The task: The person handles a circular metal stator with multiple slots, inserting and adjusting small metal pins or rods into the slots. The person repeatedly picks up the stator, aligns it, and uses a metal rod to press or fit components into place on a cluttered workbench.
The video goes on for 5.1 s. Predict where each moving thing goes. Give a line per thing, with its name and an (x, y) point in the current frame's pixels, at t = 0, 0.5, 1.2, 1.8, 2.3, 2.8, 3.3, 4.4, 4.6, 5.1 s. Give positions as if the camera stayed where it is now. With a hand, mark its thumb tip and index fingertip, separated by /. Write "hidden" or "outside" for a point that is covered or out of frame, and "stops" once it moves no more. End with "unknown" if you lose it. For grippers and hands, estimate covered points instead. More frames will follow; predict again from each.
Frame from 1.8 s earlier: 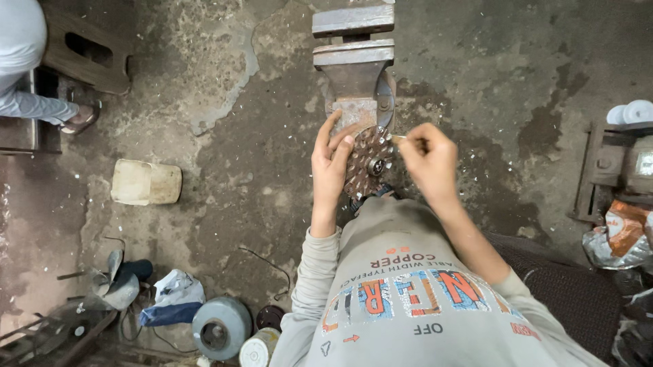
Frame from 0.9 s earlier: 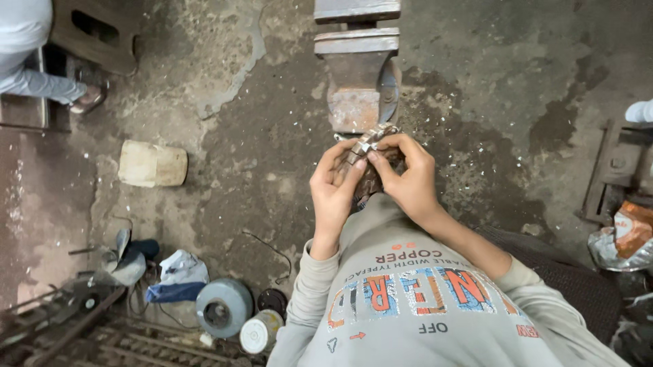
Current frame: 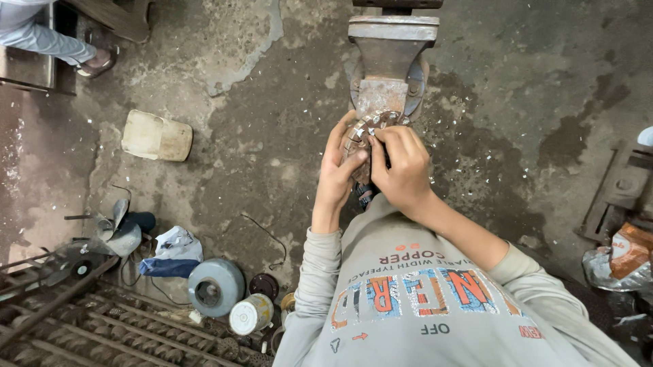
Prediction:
round slotted metal stator: (369, 146) (372, 146) (374, 147) (367, 145) (355, 145) (364, 149) (365, 146) (353, 141) (369, 145) (358, 144)
left hand: (365, 153)/(352, 112) (366, 149)/(351, 130) (369, 154)/(354, 120) (372, 137)/(368, 117) (362, 135)/(362, 115) (362, 134)/(365, 113) (355, 136)/(348, 123) (357, 142)/(348, 118) (358, 140)/(350, 121) (357, 147)/(339, 122)
right hand: (376, 141)/(380, 135) (386, 140)/(398, 127) (401, 127)/(411, 124) (373, 127)/(381, 124) (364, 124)/(376, 122) (391, 131)/(405, 116) (373, 115)/(373, 104) (352, 132)/(356, 125) (392, 124)/(404, 123) (357, 140)/(363, 130)

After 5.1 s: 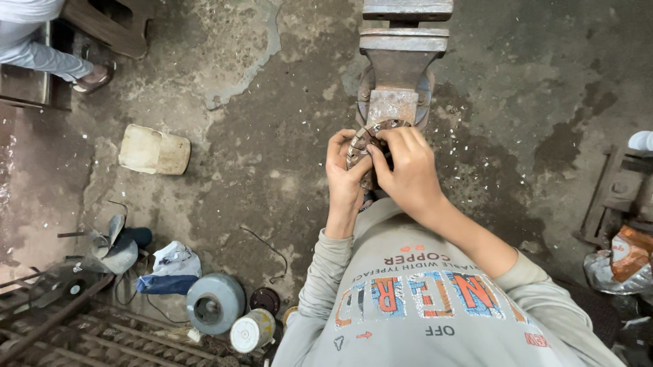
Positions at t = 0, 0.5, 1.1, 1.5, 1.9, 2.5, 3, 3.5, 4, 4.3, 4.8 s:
round slotted metal stator: (373, 153) (385, 154) (372, 155) (385, 154) (391, 151) (374, 154) (379, 149) (374, 151) (387, 153) (379, 153) (390, 150)
left hand: (371, 156)/(353, 131) (380, 149)/(372, 123) (376, 148)/(372, 122) (380, 142)/(377, 120) (378, 144)/(373, 121) (369, 153)/(364, 126) (376, 147)/(368, 124) (374, 142)/(367, 122) (385, 139)/(379, 118) (382, 139)/(380, 122) (386, 138)/(384, 125)
right hand: (375, 149)/(381, 138) (402, 134)/(417, 130) (379, 132)/(387, 131) (426, 121)/(437, 122) (410, 134)/(417, 117) (383, 142)/(387, 128) (391, 136)/(400, 133) (375, 134)/(381, 129) (404, 128)/(415, 126) (392, 125)/(402, 125) (418, 130)/(433, 118)

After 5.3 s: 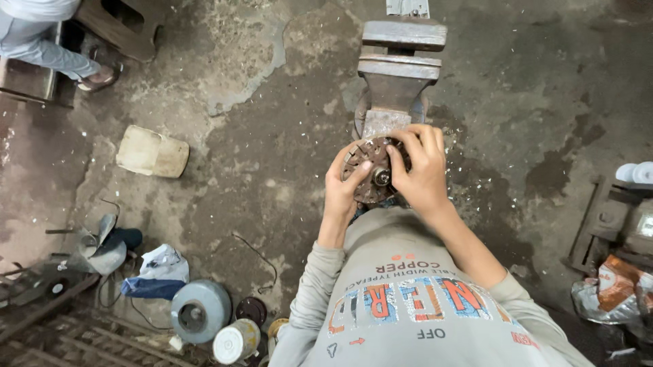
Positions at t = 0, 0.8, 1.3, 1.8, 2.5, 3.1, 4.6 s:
left hand: (368, 166)/(360, 145) (373, 160)/(371, 139) (372, 158)/(370, 141) (385, 153)/(379, 139) (376, 161)/(373, 139) (380, 161)/(377, 142) (374, 140)/(373, 123)
right hand: (393, 150)/(395, 138) (401, 151)/(412, 152) (375, 153)/(375, 144) (418, 148)/(426, 147) (380, 154)/(389, 150) (402, 147)/(409, 145) (408, 149)/(414, 146)

